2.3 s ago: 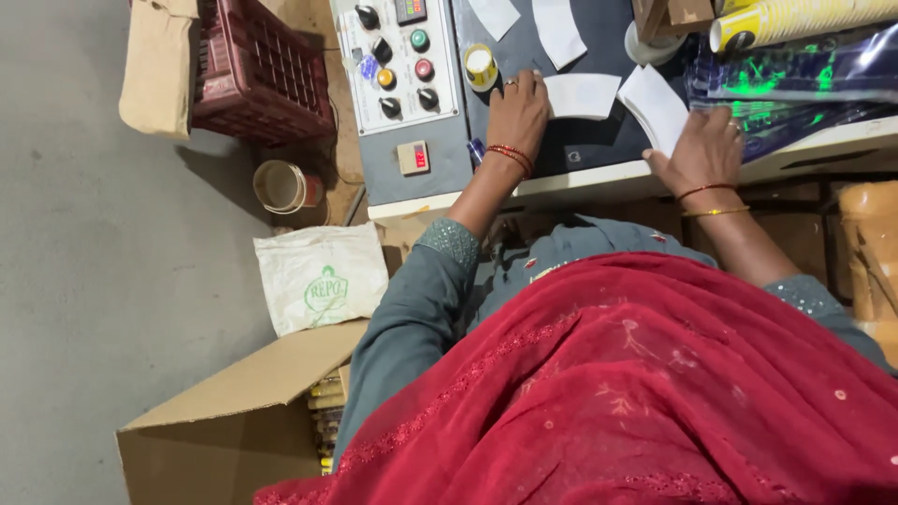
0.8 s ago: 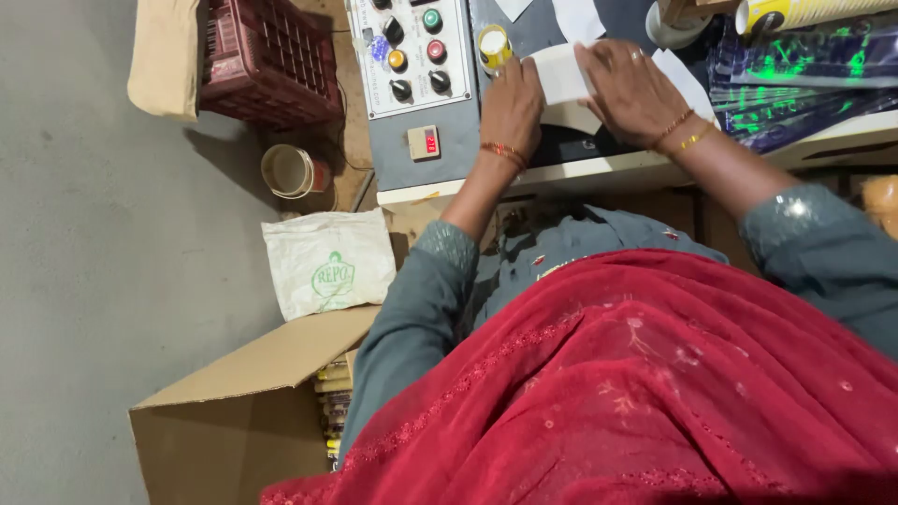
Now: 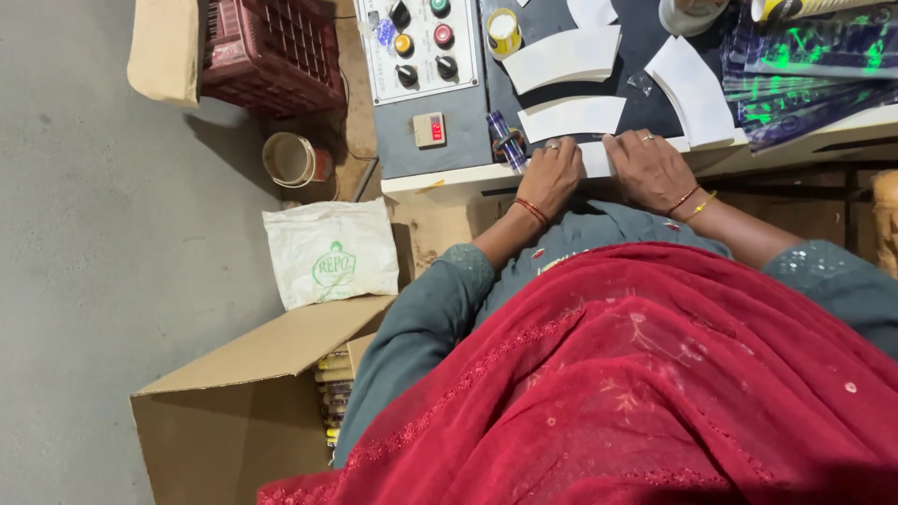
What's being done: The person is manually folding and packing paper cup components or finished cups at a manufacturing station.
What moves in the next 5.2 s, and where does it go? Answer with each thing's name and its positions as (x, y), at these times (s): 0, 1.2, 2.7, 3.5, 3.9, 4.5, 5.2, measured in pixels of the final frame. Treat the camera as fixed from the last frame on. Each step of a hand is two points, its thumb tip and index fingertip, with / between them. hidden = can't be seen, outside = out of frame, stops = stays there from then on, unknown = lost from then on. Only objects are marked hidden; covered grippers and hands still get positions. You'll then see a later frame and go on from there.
thin bunch of white paper blanks: (572, 116) (594, 158) hidden hidden hidden hidden hidden
thin bunch of white paper blanks: hidden hidden (593, 125) (600, 158) (606, 157) hidden hidden
thin bunch of white paper blanks: hidden hidden hidden (573, 116) (573, 116) (601, 135) (616, 146)
left hand: (568, 166)/(566, 151) (566, 159)/(566, 142) (550, 122)/(547, 115) (571, 161)/(570, 141) (574, 166)/(574, 158) (571, 155)/(567, 126) (580, 145)/(583, 132)
right hand: (618, 170)/(609, 137) (614, 173)/(603, 136) (628, 150)/(649, 92) (619, 170)/(613, 133) (632, 169)/(629, 151) (637, 150)/(657, 93) (641, 159)/(634, 136)

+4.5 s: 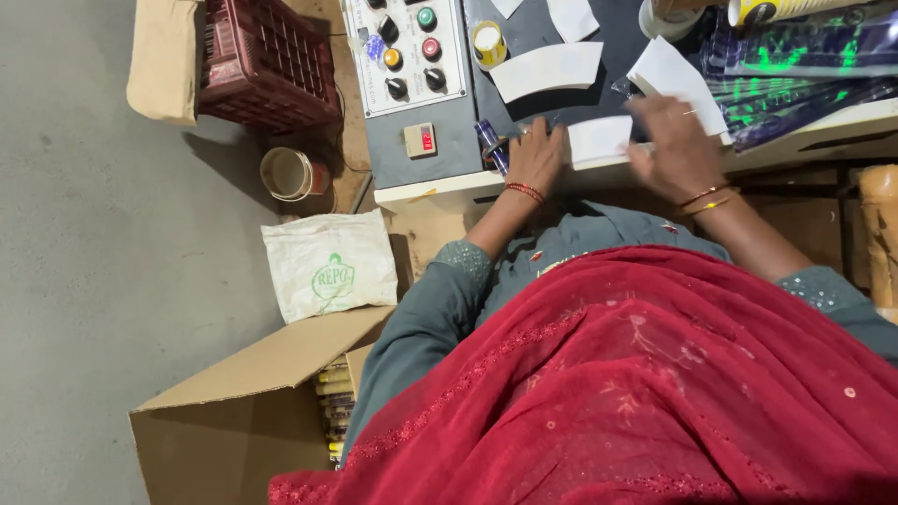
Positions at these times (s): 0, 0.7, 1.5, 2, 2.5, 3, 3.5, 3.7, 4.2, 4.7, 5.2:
pile of curved white paper blanks: (547, 69) (547, 69) (547, 69) (547, 69) (558, 69) (548, 72) (548, 72) (548, 72) (563, 70) stops
thin bunch of white paper blanks: (592, 139) (606, 150) hidden hidden hidden hidden hidden hidden hidden hidden hidden
left hand: (563, 159)/(558, 130) (572, 149)/(573, 136) (550, 142)/(549, 126) (564, 173)/(563, 164) (529, 73)/(526, 58) (562, 152)/(559, 142) (565, 176)/(561, 169) (555, 133)/(563, 105) (526, 79)/(523, 67) (562, 176)/(561, 156) (626, 140)/(626, 130)
right hand: (627, 153)/(645, 97) (631, 162)/(624, 140) (614, 166)/(618, 105) (621, 172)/(613, 154) (679, 131)/(715, 100) (616, 181)/(619, 127) (617, 177)/(616, 161) (646, 169)/(650, 141) (677, 138)/(731, 93) (615, 187)/(607, 148) (676, 168)/(680, 137)

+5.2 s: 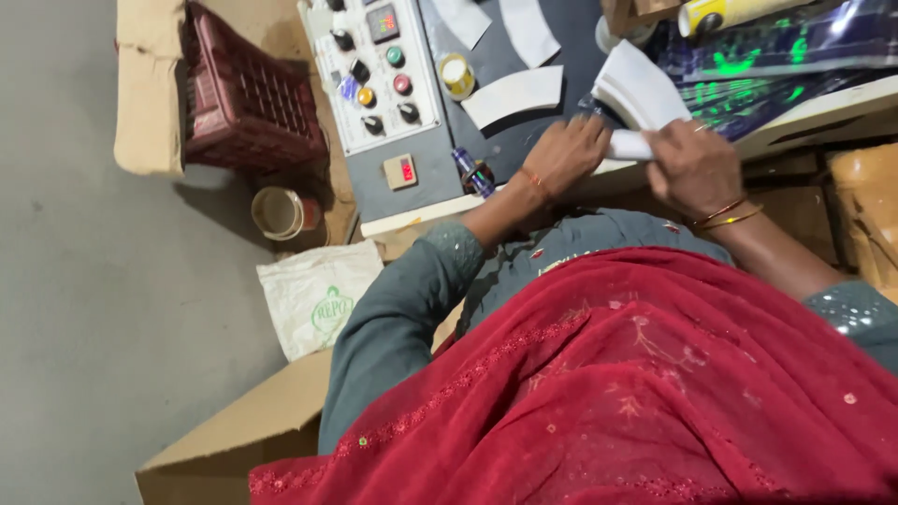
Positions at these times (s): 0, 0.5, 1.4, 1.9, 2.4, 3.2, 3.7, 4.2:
thick stack of white paper cup blanks: (641, 88) (667, 135) (631, 135) (602, 138) (575, 27) outside (543, 37) (532, 104)
left hand: (598, 149)/(596, 139) (643, 124)/(669, 96) (610, 145)/(610, 122) (608, 155)/(607, 110) (574, 79)/(534, 43) (500, 55)/(448, 25) (540, 95)/(498, 31) (521, 131)/(512, 53)
right hand: (649, 169)/(647, 139) (643, 151)/(670, 140) (648, 161)/(637, 110) (611, 152)/(582, 104) (581, 57)/outside (524, 161)/(532, 82) (552, 73)/outside (555, 138)/(552, 39)

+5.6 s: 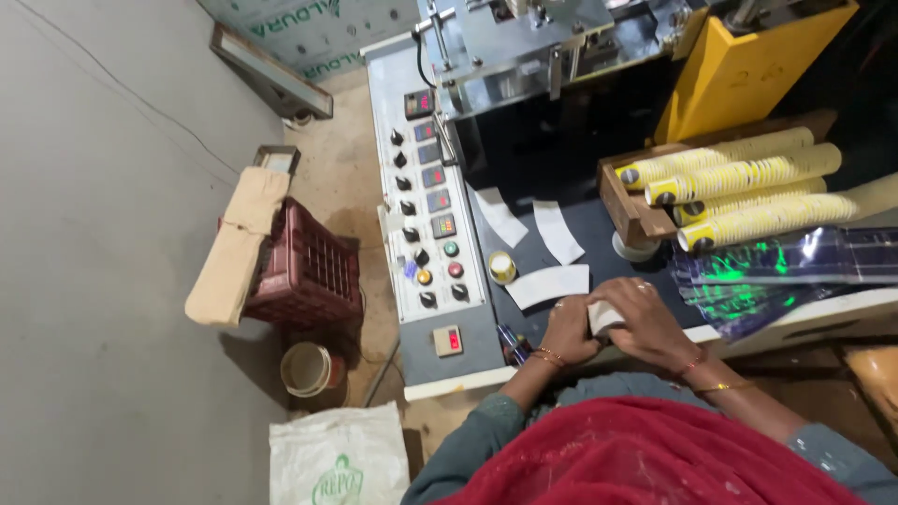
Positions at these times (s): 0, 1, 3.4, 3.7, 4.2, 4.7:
thick stack of white paper cup blanks: (605, 317) outside hidden hidden hidden hidden
pile of curved white paper blanks: (547, 283) (547, 283) (547, 283) (547, 283) (540, 265) (533, 271)
long stack of yellow paper cups: hidden hidden hidden outside (773, 174) (699, 199)
left hand: (597, 337)/(593, 297) outside (616, 249)/(599, 240) (617, 265)/(606, 256) (516, 284)/(512, 258) (506, 279)/(503, 271)
right hand: (617, 327)/(597, 299) (873, 321)/(868, 295) unknown

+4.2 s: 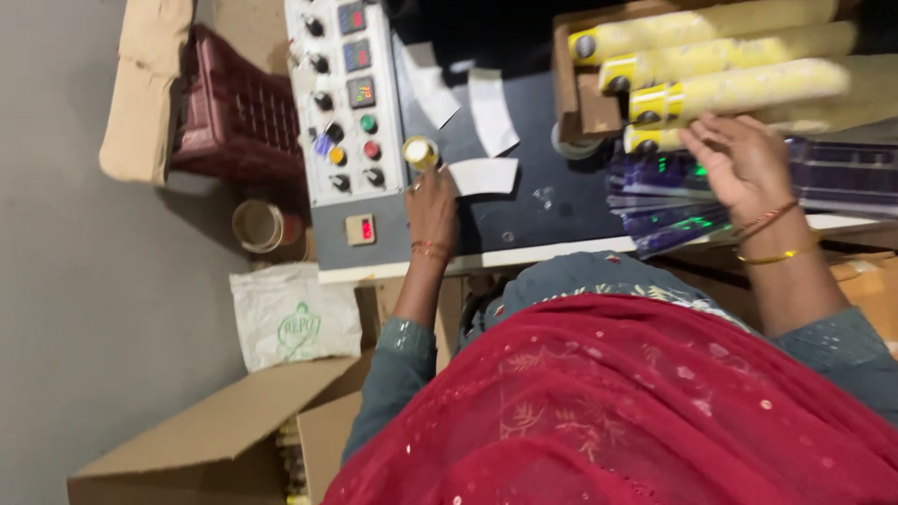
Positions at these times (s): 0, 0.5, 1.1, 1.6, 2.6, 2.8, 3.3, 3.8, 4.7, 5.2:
pile of curved white paper blanks: (476, 177) (455, 191) (451, 188) (451, 188) (451, 188) (451, 188) (451, 188) (471, 193) (475, 176) (498, 215)
stack of creased white paper blanks: hidden hidden (448, 278) (477, 245) (469, 230) stops
long stack of yellow paper cups: (765, 88) (678, 145) stops
left hand: (445, 198)/(443, 168) (436, 191)/(434, 182) (482, 263)/(480, 244) (473, 218)/(472, 186) (486, 261)/(487, 242) (491, 266)/(490, 257) (477, 202)/(477, 177) (455, 202)/(450, 182) (502, 241)/(503, 226) (467, 217)/(467, 208)
right hand: (711, 119)/(717, 119) (488, 217)/(482, 179) (528, 260)/(517, 237) (556, 253)/(555, 227) (534, 266)/(522, 236) (534, 265)/(525, 241) (558, 247)/(564, 218) (535, 233)/(555, 185) (546, 266)/(542, 247) (536, 243)/(556, 204)

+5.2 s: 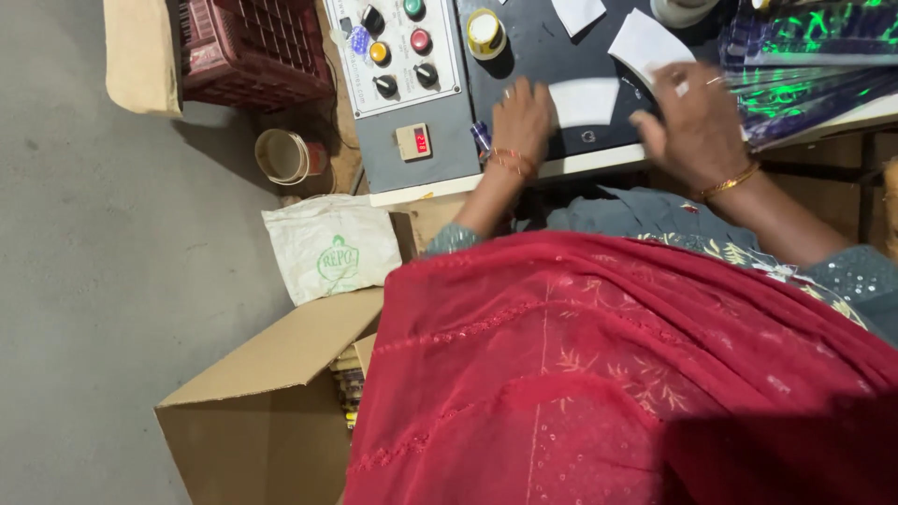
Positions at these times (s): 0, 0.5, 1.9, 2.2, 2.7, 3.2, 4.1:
pile of curved white paper blanks: (575, 102) (600, 158) hidden hidden hidden hidden hidden
stack of creased white paper blanks: (651, 49) (651, 49) (697, 107) (680, 103) (671, 79) outside outside
left hand: (538, 109)/(538, 96) (576, 161)/(575, 141) (632, 117)/(647, 71) (624, 126)/(641, 68) (614, 102)/(616, 58) (605, 30)/(570, 14) (516, 15)/outside
right hand: (637, 124)/(669, 68) (621, 159)/(607, 124) (646, 128)/(665, 61) (664, 119)/(659, 52) (671, 87)/(655, 45) (634, 12)/outside (571, 96)/(581, 4)

